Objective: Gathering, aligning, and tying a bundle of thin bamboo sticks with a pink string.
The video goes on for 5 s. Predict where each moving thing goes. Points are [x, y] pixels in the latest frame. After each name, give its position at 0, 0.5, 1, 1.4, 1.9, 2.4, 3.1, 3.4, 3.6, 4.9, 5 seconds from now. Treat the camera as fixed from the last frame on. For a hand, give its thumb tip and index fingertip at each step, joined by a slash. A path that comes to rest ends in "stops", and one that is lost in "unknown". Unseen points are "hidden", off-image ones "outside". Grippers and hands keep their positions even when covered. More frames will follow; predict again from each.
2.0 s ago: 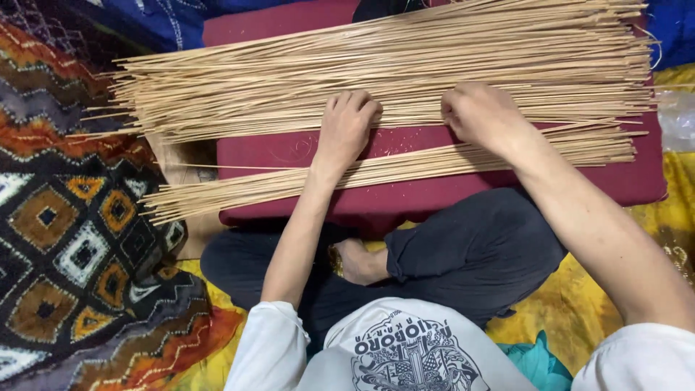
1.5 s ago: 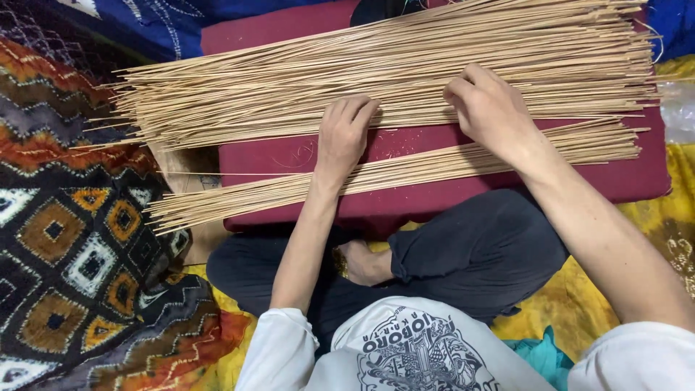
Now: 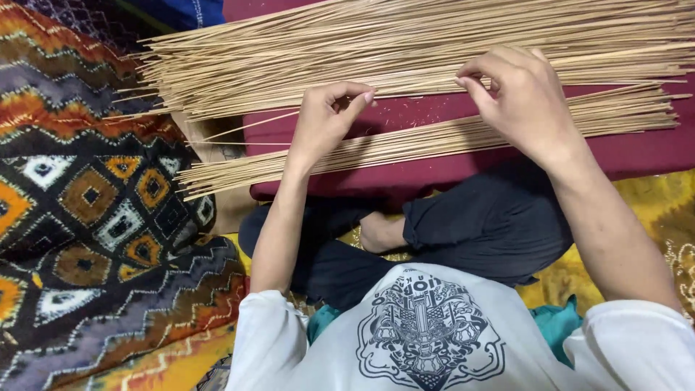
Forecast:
left hand: [370, 97]/[375, 91] [374, 102]/[377, 95] [376, 101]/[378, 101] [383, 99]/[378, 107] [377, 101]/[378, 100] [386, 100]/[390, 93] [393, 101]/[393, 99] [396, 100]/[390, 100] [392, 97]/[395, 91] stops
right hand: [466, 80]/[466, 76] [468, 82]/[467, 78] [466, 81]/[467, 78] [467, 77]/[470, 78] [465, 80]/[465, 76] [455, 86]/[455, 82] [457, 88]/[455, 83] [454, 88]/[455, 84] [456, 86]/[456, 82] [445, 87]/[440, 82] [445, 87]/[440, 82]

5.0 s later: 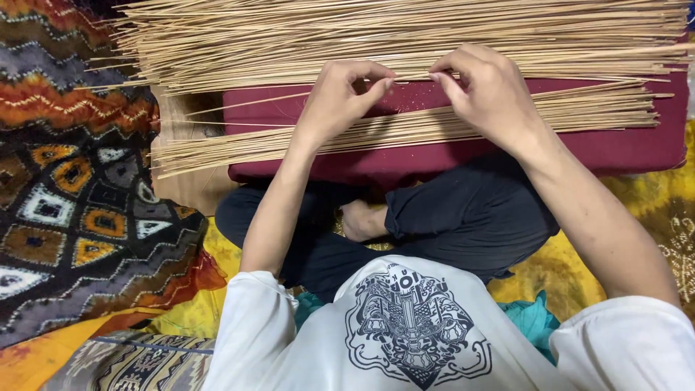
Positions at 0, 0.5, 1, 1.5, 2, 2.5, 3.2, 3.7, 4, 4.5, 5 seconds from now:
single thin bamboo stick: [434, 74] [432, 78] [421, 72] [363, 67] [361, 70] [365, 77] stops
left hand: [388, 83]/[394, 79] [407, 87]/[414, 83] [381, 85]/[389, 79] [356, 74]/[358, 67] [351, 74]/[356, 70] [366, 79]/[373, 74] [370, 80]/[374, 78] [370, 80]/[376, 75] [374, 81]/[378, 80] [364, 84]/[372, 79] [377, 84]/[364, 92]
right hand: [441, 77]/[436, 71] [430, 81]/[431, 76] [455, 70]/[455, 69] [467, 49]/[469, 38] [473, 52]/[475, 47] [474, 54]/[476, 49] [476, 53]/[477, 46] [475, 57]/[478, 49] [475, 53]/[479, 49] [468, 63]/[471, 56] [467, 61]/[470, 54]

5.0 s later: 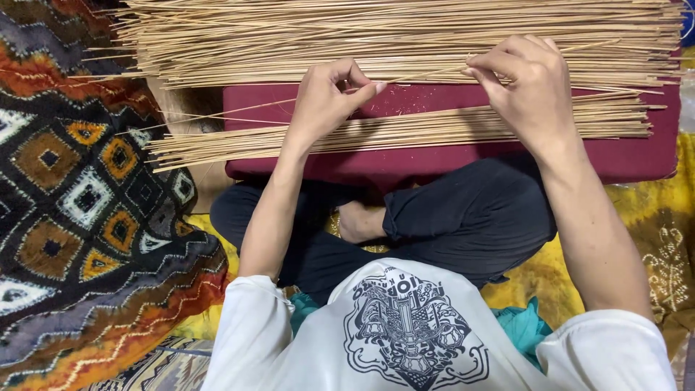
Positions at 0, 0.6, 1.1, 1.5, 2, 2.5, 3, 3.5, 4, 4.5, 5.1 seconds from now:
single thin bamboo stick: [371, 85] [372, 84] [374, 82] [376, 81] [388, 87] [390, 86] [374, 89] [369, 103] [378, 100] [390, 97] [386, 87]
left hand: [379, 89]/[365, 96] [374, 87]/[368, 92] [382, 84]/[362, 90] [380, 82]/[378, 84] [394, 88]/[399, 82] [406, 88]/[411, 78] [397, 84]/[398, 85] [419, 98]/[430, 89] [409, 94]/[415, 92] [417, 98]/[418, 99] [400, 89]/[410, 82]
right hand: [469, 70]/[472, 63] [472, 69]/[472, 65] [469, 71]/[471, 66] [470, 73]/[472, 68] [465, 78]/[465, 74] [448, 85]/[443, 77] [503, 51]/[494, 39] [447, 98]/[442, 92] [469, 69]/[462, 77] [455, 75]/[444, 91] [463, 71]/[458, 98]

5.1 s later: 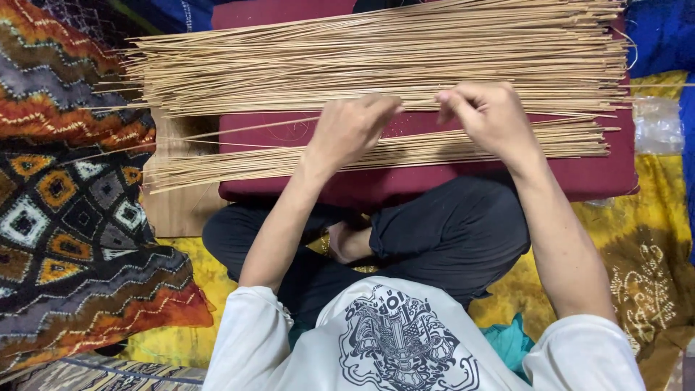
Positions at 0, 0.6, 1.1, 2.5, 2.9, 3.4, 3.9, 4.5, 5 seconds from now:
single thin bamboo stick: [375, 111] [366, 115] [370, 103] [382, 117] [384, 118] [382, 111] [367, 97] [397, 111] [395, 111]
left hand: [387, 112]/[397, 105] [386, 116]/[389, 104] [368, 101]/[363, 101] [369, 122]/[374, 116] [375, 122]/[379, 121] [363, 116]/[370, 114] [347, 105]/[345, 101] [367, 117]/[337, 125] [361, 112]/[336, 118]
right hand: [444, 96]/[441, 120] [419, 120]/[403, 101] [434, 102]/[428, 95] [413, 120]/[406, 118] [412, 121]/[409, 122] [416, 112]/[409, 112] [417, 101]/[416, 96] [436, 115]/[429, 108] [448, 116]/[437, 107]

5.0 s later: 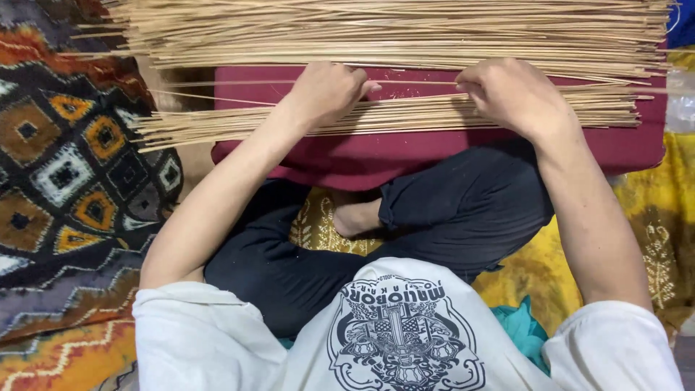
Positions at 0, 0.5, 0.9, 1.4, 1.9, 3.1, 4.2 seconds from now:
single thin bamboo stick: [415, 83] [437, 83] [448, 87] [468, 99] [487, 90] [494, 97] [492, 80]
left hand: [377, 82]/[349, 89] [369, 93]/[372, 94] [386, 94]/[390, 94] [391, 110]/[397, 103] [382, 86]/[379, 85] [384, 111]/[394, 94] [347, 55]/[358, 47]
right hand: [473, 91]/[462, 81] [454, 87]/[447, 78] [444, 93]/[433, 88] [435, 103]/[420, 97] [446, 90]/[440, 90] [427, 101]/[423, 96] [437, 78]/[432, 72]

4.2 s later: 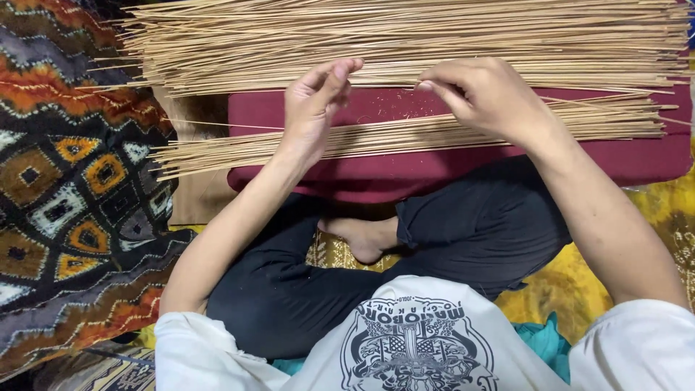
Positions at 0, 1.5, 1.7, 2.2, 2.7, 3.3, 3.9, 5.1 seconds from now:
single thin bamboo stick: [483, 87] [443, 83] [431, 69] [387, 84] [363, 75] [336, 82] [337, 86] [329, 76]
left hand: [339, 71]/[351, 62] [376, 91]/[391, 82] [346, 68]/[361, 62] [380, 87]/[392, 83] [362, 78]/[373, 67] [371, 79]/[379, 70] [390, 82]/[396, 77] [403, 135]/[407, 109]
right hand: [429, 87]/[424, 82] [438, 92]/[420, 88] [447, 70]/[441, 67] [434, 88]/[424, 87] [449, 74]/[443, 73] [446, 77]/[441, 72] [447, 86]/[439, 80] [518, 83]/[492, 61]

